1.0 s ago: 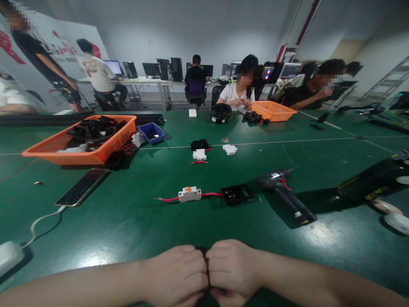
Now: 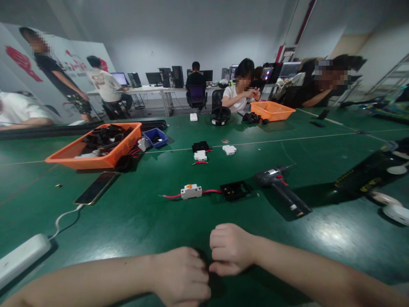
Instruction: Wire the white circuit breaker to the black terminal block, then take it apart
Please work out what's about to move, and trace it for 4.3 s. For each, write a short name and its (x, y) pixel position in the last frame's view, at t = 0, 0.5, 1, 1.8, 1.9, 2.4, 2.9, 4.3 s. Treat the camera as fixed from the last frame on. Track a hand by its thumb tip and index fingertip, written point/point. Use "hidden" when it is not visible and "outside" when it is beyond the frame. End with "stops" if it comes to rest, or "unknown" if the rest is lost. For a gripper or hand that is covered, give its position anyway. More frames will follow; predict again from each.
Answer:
wired breaker and black terminal block assembly: (208, 192) (208, 192) (208, 192) (208, 192) (208, 192) (208, 192) (208, 192) (228, 189)
left hand: (202, 306)/(200, 299) (200, 303)/(204, 295) (201, 290)/(198, 288) (202, 278)/(206, 284) (202, 268)/(208, 275) (224, 201)/(227, 198) (226, 203)/(228, 192) (216, 192)/(226, 189)
right hand: (208, 274)/(221, 265) (211, 273)/(231, 269) (211, 269)/(225, 283) (209, 293)/(227, 283) (208, 297)/(224, 286) (205, 291)/(221, 284) (205, 289)/(220, 281) (205, 287)/(220, 280)

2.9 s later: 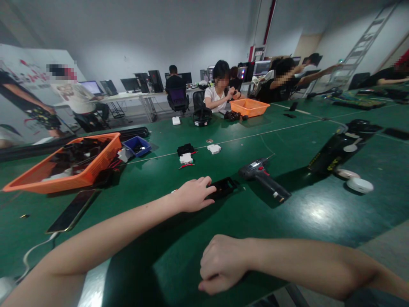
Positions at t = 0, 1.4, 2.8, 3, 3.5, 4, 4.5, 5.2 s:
wired breaker and black terminal block assembly: (219, 188) (216, 188) (175, 175) (168, 173) (155, 171) (152, 172) (151, 172) (149, 164)
left hand: (214, 201)/(215, 191) (204, 192)/(214, 188) (169, 186)/(170, 182) (166, 182)/(163, 180) (158, 176)/(153, 176) (158, 177)/(150, 179) (156, 176)/(146, 164) (156, 176)/(155, 163)
right hand: (200, 292)/(215, 280) (200, 290)/(215, 279) (201, 289)/(215, 279) (200, 290)/(215, 279) (200, 290)/(215, 279) (200, 290)/(215, 279) (201, 292)/(216, 279) (189, 209)/(194, 209)

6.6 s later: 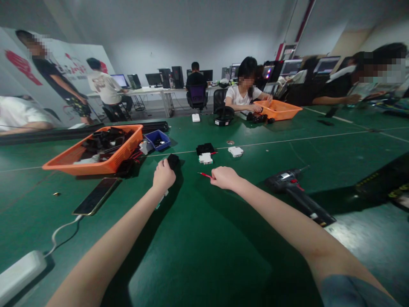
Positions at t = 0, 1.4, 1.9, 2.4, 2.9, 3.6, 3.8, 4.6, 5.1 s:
white circuit breaker: (205, 159) (219, 182) (226, 202) (220, 237) stops
short red wire: (206, 175) (206, 207) stops
red wire with ring lug: (213, 153) (213, 153) (213, 153) (213, 153) (213, 153) (209, 156) (210, 159) (225, 204) (229, 220)
left hand: (170, 170)/(167, 159) (173, 174)/(174, 159) (173, 175)/(174, 159) (173, 173)/(175, 159) (173, 174)/(177, 159) (173, 173)/(180, 159) (172, 173)/(179, 159) (178, 172)/(178, 162) (177, 172)/(178, 162)
right hand: (213, 180)/(215, 181) (218, 189)/(218, 182) (223, 210)/(219, 196) (217, 247)/(210, 221) (207, 170)/(208, 165) (210, 157)/(211, 155) (212, 157)/(212, 157) (230, 205)/(229, 207) (217, 177)/(216, 174)

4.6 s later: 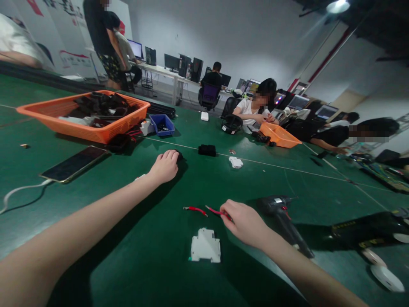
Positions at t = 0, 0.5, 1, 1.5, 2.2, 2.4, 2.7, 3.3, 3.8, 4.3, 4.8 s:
wired breaker and black terminal block assembly: (178, 157) (176, 160) (175, 163) (175, 162) (181, 166) (181, 167) (182, 167) (182, 165) (179, 167) (179, 170) (176, 174)
black terminal block: (207, 150) (207, 150) (205, 149) (215, 151) (221, 206) stops
red wire with ring lug: (217, 212) (220, 232) stops
left hand: (176, 165)/(180, 155) (175, 165)/(179, 155) (177, 160)/(175, 159) (177, 160)/(174, 158) (182, 166)/(183, 160) (182, 162)/(182, 153) (182, 162)/(182, 153) (183, 166)/(183, 158) (179, 167)/(177, 163) (183, 165)/(177, 169) (178, 170)/(178, 167)
right hand: (224, 216)/(222, 217) (218, 184)/(216, 180) (206, 153)/(207, 143) (217, 155)/(219, 148) (222, 217)/(220, 197) (218, 188)/(216, 178) (206, 154)/(208, 153) (199, 156)/(200, 152) (218, 202)/(218, 201) (224, 232)/(221, 229) (225, 235)/(223, 229)

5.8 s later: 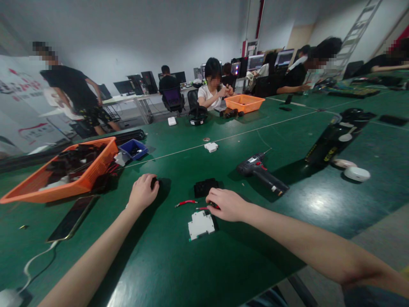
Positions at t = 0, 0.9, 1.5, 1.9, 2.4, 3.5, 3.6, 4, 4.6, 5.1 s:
wired breaker and black terminal block assembly: (154, 183) (144, 194) (149, 191) (154, 186) (178, 166) (193, 149) (193, 148) (192, 148) (189, 154) (189, 154)
left hand: (158, 182)/(157, 177) (141, 213)/(144, 201) (145, 205)/(151, 197) (152, 193)/(153, 179) (178, 168)/(177, 160) (197, 151)/(194, 145) (197, 150)/(194, 145) (199, 148)/(195, 146) (179, 187)/(183, 183) (187, 202)/(191, 190)

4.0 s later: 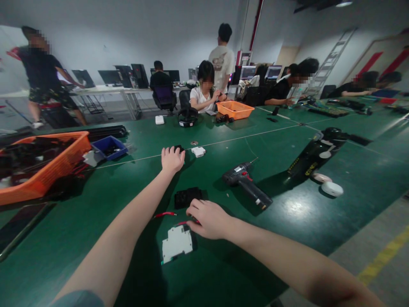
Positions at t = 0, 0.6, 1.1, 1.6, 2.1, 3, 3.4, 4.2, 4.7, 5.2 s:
black terminal block: (187, 197) (187, 197) (187, 197) (187, 197) (188, 198) (191, 195) (191, 199) (191, 197) (196, 196) (204, 184)
short red wire: (164, 214) (164, 214) (164, 214) (164, 214) (164, 214) (168, 211) (168, 209) (168, 201) stops
left hand: (184, 152)/(181, 149) (157, 196)/(163, 191) (164, 215)/(171, 200) (164, 213)/(171, 200) (164, 212)/(170, 201) (164, 210)/(170, 199) (165, 211)/(171, 200) (159, 205)/(165, 201) (161, 205)/(167, 203) (162, 204)/(167, 201)
right hand: (188, 223)/(189, 216) (195, 222)/(190, 217) (194, 218)/(189, 216) (203, 200)/(197, 190) (195, 201)/(192, 188) (199, 199)/(194, 189) (199, 204)/(194, 192) (199, 201)/(197, 191) (204, 199)/(202, 188) (196, 224)/(188, 214)

